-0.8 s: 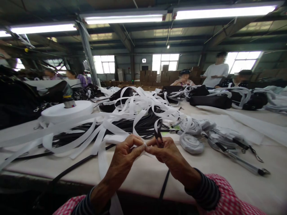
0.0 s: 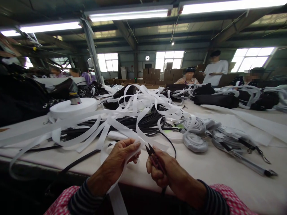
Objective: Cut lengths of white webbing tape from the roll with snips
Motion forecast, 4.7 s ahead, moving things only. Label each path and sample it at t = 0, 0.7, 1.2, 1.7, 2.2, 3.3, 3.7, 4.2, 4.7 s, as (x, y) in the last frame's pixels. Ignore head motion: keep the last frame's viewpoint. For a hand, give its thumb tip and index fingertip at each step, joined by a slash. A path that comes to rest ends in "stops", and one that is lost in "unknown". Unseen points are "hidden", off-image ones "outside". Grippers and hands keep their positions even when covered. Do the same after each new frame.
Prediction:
thread snips: (153, 156) (150, 157) (149, 157) (146, 157) (149, 160) (145, 162) (151, 156) (151, 164) (146, 168)
white webbing tape strip: (139, 145) (136, 147) (137, 149) (138, 153) (139, 157) (131, 159) (136, 159) (134, 156) (133, 153)
left hand: (143, 143)/(139, 152) (139, 147)/(137, 156) (140, 152)/(137, 158) (139, 157)/(137, 162) (142, 161)/(140, 164) (133, 162)/(131, 166) (140, 164)/(138, 164) (137, 161)/(136, 162) (138, 155)/(137, 159)
right hand: (154, 143)/(151, 170) (149, 146)/(146, 169) (148, 148)/(149, 165) (146, 149)/(146, 169) (150, 152)/(148, 173) (148, 154)/(147, 172) (135, 163)/(140, 164) (156, 155)/(149, 183) (148, 158)/(148, 186)

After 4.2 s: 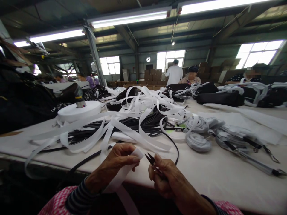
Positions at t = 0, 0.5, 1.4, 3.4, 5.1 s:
thread snips: (153, 162) (149, 166) (140, 164) outside hidden
white webbing tape strip: (137, 155) (136, 153) (134, 149) (177, 154) hidden
left hand: (140, 159)/(139, 161) (140, 154)/(140, 159) (134, 142)/(140, 152) unknown
right hand: (158, 154)/(152, 181) (151, 157)/(151, 184) (141, 158)/(140, 181) (254, 126)/(271, 131) unknown

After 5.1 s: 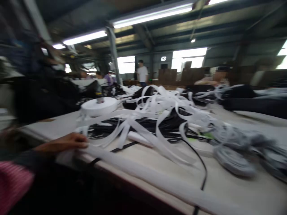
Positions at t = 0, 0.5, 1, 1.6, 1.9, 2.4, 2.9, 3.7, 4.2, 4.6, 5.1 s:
white webbing tape strip: hidden (113, 158) (104, 154) (75, 148) (69, 147) (73, 150) (73, 150) (45, 158) (48, 161) (34, 156) (140, 165)

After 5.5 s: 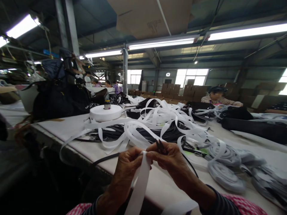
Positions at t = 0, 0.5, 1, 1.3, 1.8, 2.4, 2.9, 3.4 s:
thread snips: (161, 148) (161, 147) (156, 147) (154, 162) (154, 164) (152, 177) (149, 181) (149, 181)
white webbing tape strip: (144, 164) (145, 161) (142, 157) (139, 156) (143, 163) (142, 173) (141, 179) (142, 181)
left hand: (151, 155)/(148, 161) (143, 154)/(149, 154) (145, 161)/(147, 168) (140, 160)/(141, 167) (145, 167)/(144, 174) (144, 175)/(143, 182) (141, 178)/(139, 191) (141, 183)/(141, 192)
right hand: (146, 154)/(147, 157) (148, 148)/(154, 155) (148, 147)/(152, 156) (156, 153)/(156, 167) (154, 157)/(156, 169) (151, 168)/(154, 177) (147, 172)/(151, 182) (148, 175)/(152, 185)

